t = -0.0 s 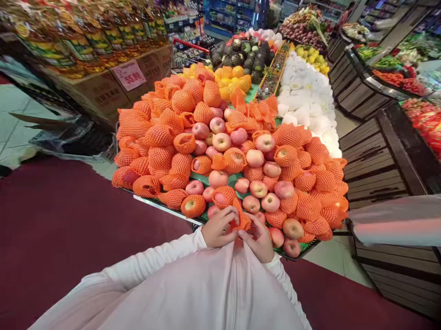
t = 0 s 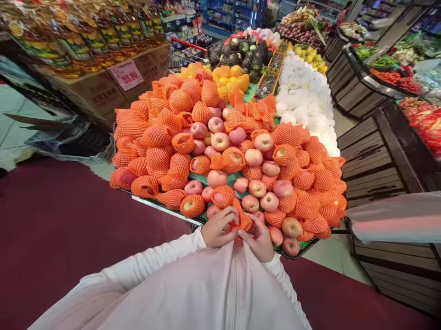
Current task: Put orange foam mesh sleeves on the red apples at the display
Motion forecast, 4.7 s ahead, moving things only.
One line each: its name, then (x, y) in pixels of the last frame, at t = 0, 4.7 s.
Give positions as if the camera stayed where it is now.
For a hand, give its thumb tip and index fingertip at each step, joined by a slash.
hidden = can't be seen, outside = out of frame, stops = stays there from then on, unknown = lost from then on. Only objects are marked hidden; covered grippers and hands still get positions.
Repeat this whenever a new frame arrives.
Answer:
orange foam mesh sleeve: (240, 220) (243, 238)
red apple: (214, 212) (223, 203)
left hand: (238, 230)/(237, 227) (226, 212)/(221, 196)
right hand: (239, 232)/(243, 215) (244, 245)/(242, 225)

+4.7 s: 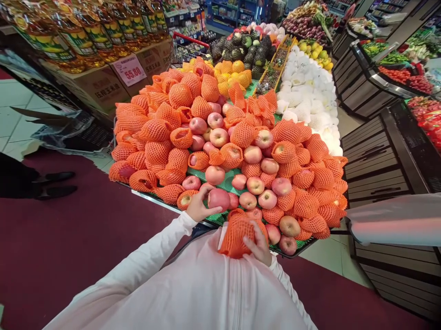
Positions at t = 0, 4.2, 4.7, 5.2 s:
orange foam mesh sleeve: (238, 235) (138, 287) (101, 303) (135, 293)
red apple: (218, 199) (128, 280) (100, 300) (135, 293)
left hand: (222, 208)/(217, 192) (115, 269)/(125, 271) (102, 272)/(113, 275) (105, 297)/(132, 260)
right hand: (238, 242)/(237, 222) (130, 306)/(153, 263) outside/(118, 274) unknown

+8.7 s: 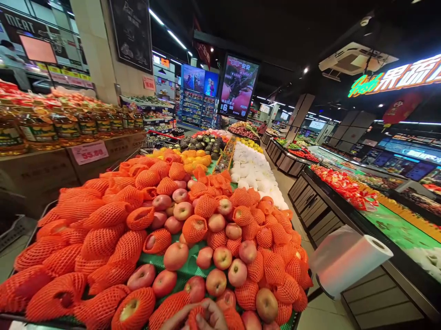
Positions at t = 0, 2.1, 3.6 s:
red apple: (176, 256) (175, 255) outside

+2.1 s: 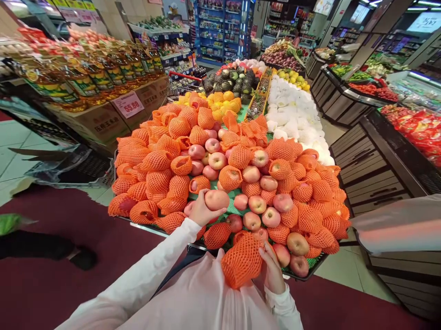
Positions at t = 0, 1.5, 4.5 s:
orange foam mesh sleeve: (242, 260) (257, 261) (178, 215)
red apple: (216, 199) (253, 262) (179, 217)
left hand: (227, 209)/(213, 192) (239, 257)/(257, 246) (177, 198)/(176, 208)

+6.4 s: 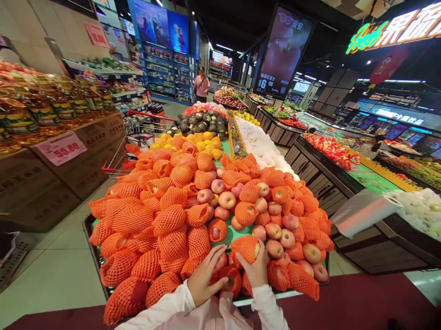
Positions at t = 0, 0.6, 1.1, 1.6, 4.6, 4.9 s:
orange foam mesh sleeve: (244, 251) (234, 240) stops
red apple: (247, 250) (235, 237) stops
orange foam mesh sleeve: (233, 178) (233, 178) (233, 178) (234, 176) hidden (257, 276)
left hand: (224, 277)/(226, 249) (220, 273)/(227, 254) (230, 203)/(231, 196) (246, 181)/(241, 185) (222, 262)/(219, 255) (217, 271)/(220, 250)
right hand: (240, 253)/(256, 239) (234, 248)/(246, 226) (234, 257)/(245, 240) (238, 258)/(245, 240) unknown

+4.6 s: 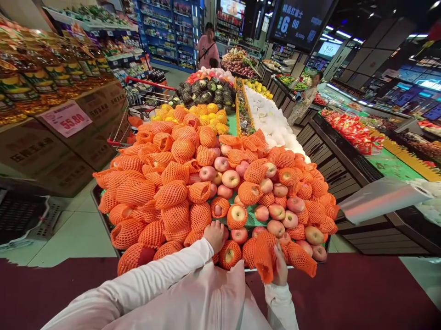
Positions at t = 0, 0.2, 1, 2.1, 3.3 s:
orange foam mesh sleeve: hidden (257, 253) hidden (221, 279) (228, 267)
red apple: (223, 234) (223, 234) (227, 231) (231, 224) (229, 253)
left hand: (224, 237)/(222, 230) (219, 243)/(223, 226) (226, 229)/(227, 229) (228, 229)/(230, 215) (227, 241)/(239, 236)

